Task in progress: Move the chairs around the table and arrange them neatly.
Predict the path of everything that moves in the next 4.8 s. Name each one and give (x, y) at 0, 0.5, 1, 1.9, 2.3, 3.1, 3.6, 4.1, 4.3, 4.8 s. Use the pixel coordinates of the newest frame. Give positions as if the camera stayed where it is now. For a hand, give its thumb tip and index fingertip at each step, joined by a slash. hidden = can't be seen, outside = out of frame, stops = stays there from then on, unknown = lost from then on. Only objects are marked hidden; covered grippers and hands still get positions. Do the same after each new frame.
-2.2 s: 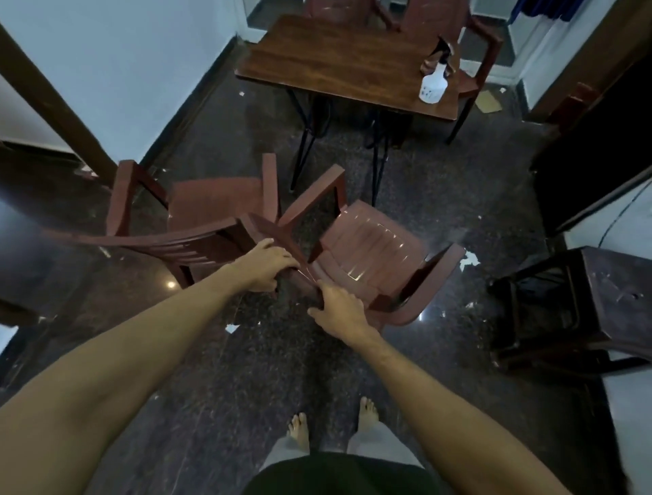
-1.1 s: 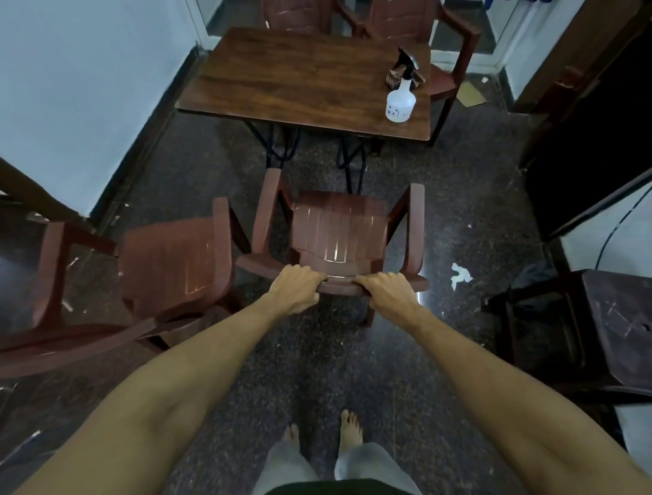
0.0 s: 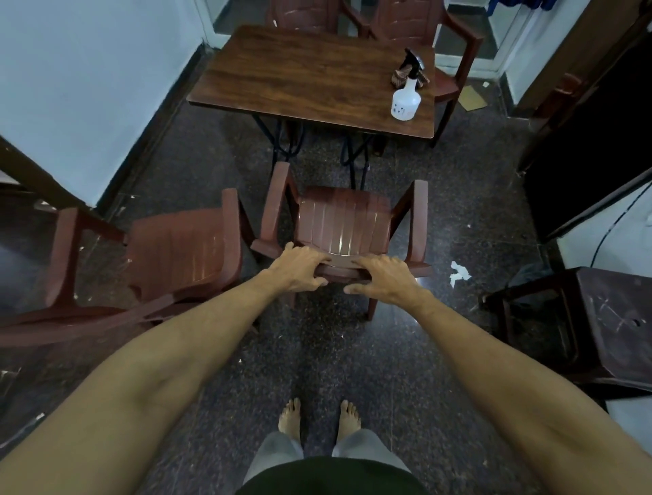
maroon plastic armchair: (341, 230) (357, 239) stops
maroon plastic armchair: (163, 265) (163, 265) (163, 265) (202, 216) (214, 218) (234, 236) stops
left hand: (326, 281)/(328, 256) (169, 314)/(169, 273) (16, 365)/(38, 321) (59, 222)/(98, 214) (56, 226)/(94, 217) (43, 171)/(65, 153) (12, 108)/(30, 99) (60, 46)/(73, 41) (83, 23)/(96, 19) outside
right hand: (342, 287)/(351, 260) (201, 313)/(200, 269) (91, 355)/(88, 299) (131, 236)/(132, 230) (127, 245)/(133, 234) (64, 174)/(89, 160) (33, 117)/(53, 103) (79, 49)/(95, 39) (101, 28)/(116, 18) outside

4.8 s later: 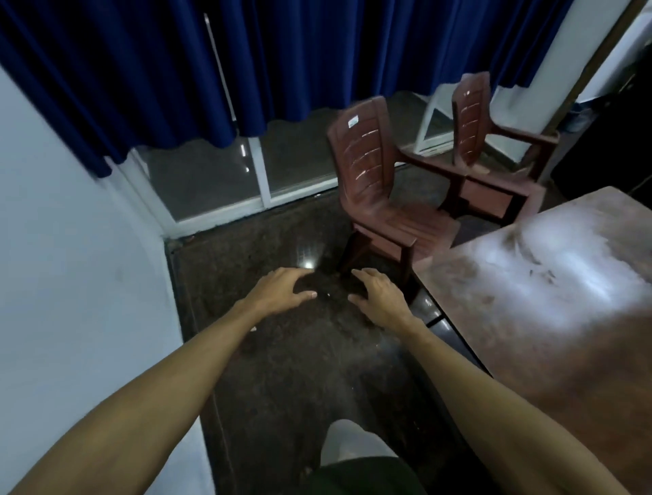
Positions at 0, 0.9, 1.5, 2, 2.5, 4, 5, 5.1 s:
maroon plastic armchair: (392, 199) (392, 199) (392, 199) (387, 193) (398, 203) (395, 228) (395, 235) (395, 235)
left hand: (315, 293)/(311, 267) (314, 117)/(323, 112) (337, 101)/(354, 103) (348, 109)/(356, 119) (363, 117)/(368, 130) (381, 121)/(377, 134) (405, 91)/(420, 100) (422, 84)/(439, 92)
right hand: (350, 298)/(355, 270) (325, 130)/(341, 131) (328, 106)/(351, 117) (329, 121)/(347, 126) (346, 133)/(353, 137) (350, 137)/(360, 144) (396, 90)/(407, 112) (411, 84)/(423, 102)

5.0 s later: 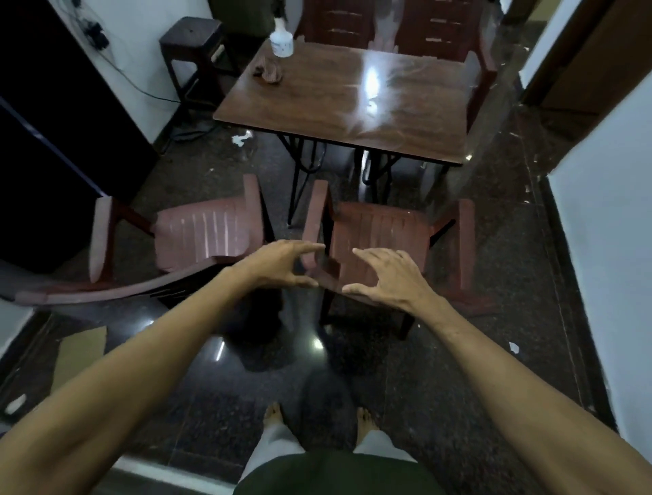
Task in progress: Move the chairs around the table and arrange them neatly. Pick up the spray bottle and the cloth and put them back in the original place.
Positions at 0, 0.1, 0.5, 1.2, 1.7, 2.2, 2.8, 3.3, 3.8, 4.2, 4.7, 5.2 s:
maroon plastic armchair: (194, 245) (194, 245) (194, 245) (219, 245) (237, 243) (238, 242) (233, 234) stops
left hand: (318, 285)/(323, 243) (269, 277)/(274, 236) (112, 321)/(129, 278) (112, 281)/(155, 270) (130, 270)/(168, 261) (143, 281)/(167, 265) (96, 215)/(112, 210) (71, 159)/(91, 157) (111, 92)/(128, 91) (145, 48)/(163, 49) (201, 25)/(215, 27) (255, 15)/(274, 9)
right hand: (343, 287)/(356, 248) (301, 281)/(316, 242) (167, 315)/(159, 265) (204, 279)/(201, 280) (215, 273)/(209, 273) (185, 289)/(205, 274) (123, 220)/(142, 202) (102, 173)/(124, 157) (133, 113)/(154, 103) (157, 71)/(177, 65) (206, 46)/(223, 45) (248, 42)/(264, 40)

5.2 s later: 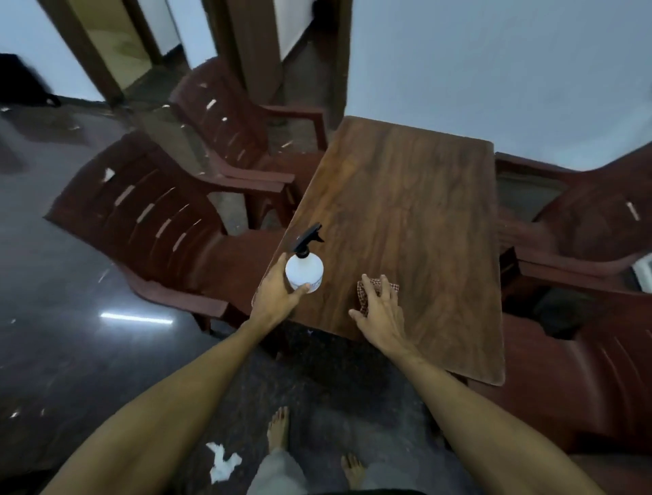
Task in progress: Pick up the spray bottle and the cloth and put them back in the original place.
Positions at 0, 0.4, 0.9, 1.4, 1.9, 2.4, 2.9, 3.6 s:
white spray bottle with black trigger: (305, 267) (312, 271) (299, 278) (194, 317) (85, 477) outside outside outside
red and white checkered cloth: (377, 292) (375, 287) (353, 284) (234, 276) (80, 406) outside outside outside
left hand: (312, 284)/(290, 254) (316, 264)/(316, 245) (301, 265)/(296, 264) (188, 297)/(178, 304) (52, 461)/(37, 469) outside outside outside
right hand: (351, 310)/(366, 277) (349, 303)/(359, 281) (353, 298)/(344, 281) (246, 293)/(226, 281) (102, 402)/(73, 412) outside outside outside

